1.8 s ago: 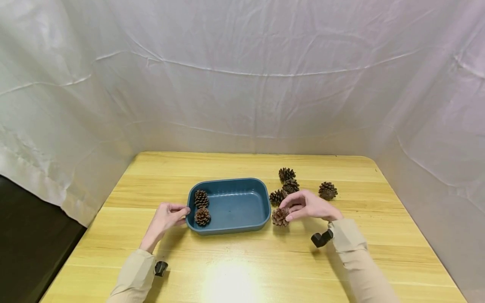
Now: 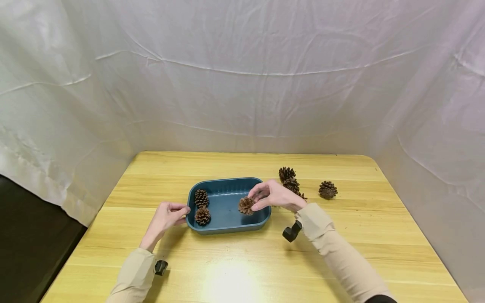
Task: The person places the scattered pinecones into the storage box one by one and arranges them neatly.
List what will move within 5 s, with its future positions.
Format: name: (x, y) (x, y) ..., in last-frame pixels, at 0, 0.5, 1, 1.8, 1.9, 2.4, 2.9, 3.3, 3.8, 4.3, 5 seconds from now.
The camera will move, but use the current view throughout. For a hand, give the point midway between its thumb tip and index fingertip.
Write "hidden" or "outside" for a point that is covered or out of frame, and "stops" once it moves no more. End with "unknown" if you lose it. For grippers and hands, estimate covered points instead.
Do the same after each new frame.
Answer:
brown pinecone: (246, 206) (239, 209) (232, 213) (225, 215) (224, 215) (223, 217) stops
right hand: (251, 204) (243, 207) (236, 211) (230, 213) stops

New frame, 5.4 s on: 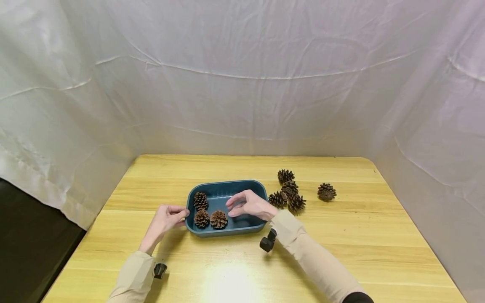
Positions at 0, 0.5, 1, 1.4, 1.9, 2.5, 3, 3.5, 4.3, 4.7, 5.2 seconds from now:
right hand: (229, 211) (245, 202) (289, 191) (306, 191) (305, 194) (303, 194) (303, 196) (303, 198) (302, 197) (303, 196) (301, 191)

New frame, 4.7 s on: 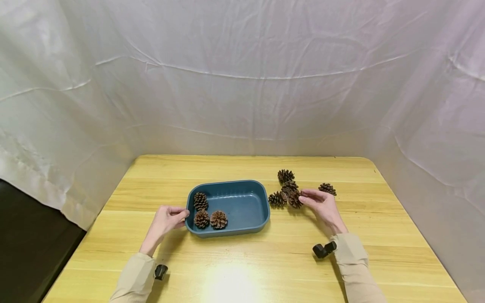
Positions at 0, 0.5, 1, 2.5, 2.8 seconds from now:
brown pinecone: (295, 199) (292, 195) (289, 192) (253, 186) (246, 186)
right hand: (303, 196) (301, 191) (297, 188) (257, 183) (250, 183)

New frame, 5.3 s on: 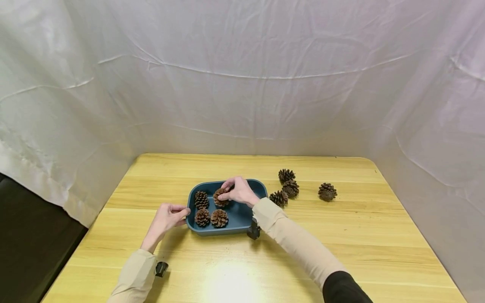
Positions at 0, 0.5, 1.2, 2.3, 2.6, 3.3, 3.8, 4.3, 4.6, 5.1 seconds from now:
right hand: (221, 194) (220, 195) (221, 195) (239, 189) (256, 187) (322, 180) (336, 182) (335, 181) (334, 180) (331, 182)

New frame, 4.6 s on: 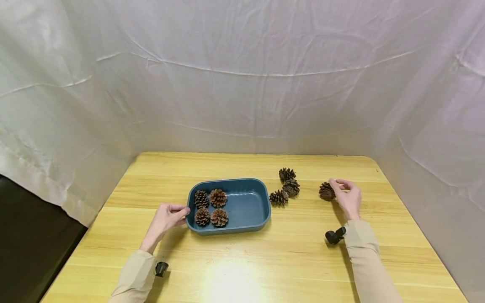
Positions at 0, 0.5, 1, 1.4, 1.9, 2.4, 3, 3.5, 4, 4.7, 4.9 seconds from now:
brown pinecone: (327, 191) (326, 191) (327, 192) (327, 191) (326, 188) (323, 186) (319, 184) (314, 183) (308, 181) (290, 182) (283, 184)
right hand: (335, 180) (332, 181) (330, 182) (331, 183) (331, 181) (328, 179) (322, 179) (318, 179) (312, 176) (295, 177) (288, 179)

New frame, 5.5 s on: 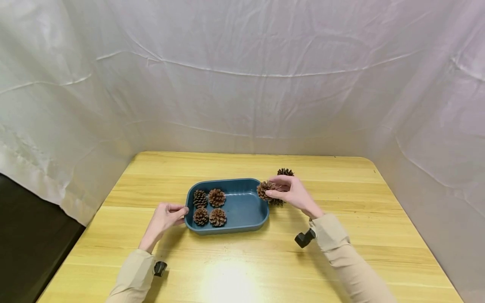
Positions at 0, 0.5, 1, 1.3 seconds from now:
brown pinecone: (265, 190) (257, 195) (249, 200) (244, 203)
right hand: (269, 187) (258, 192) (249, 198) (245, 202)

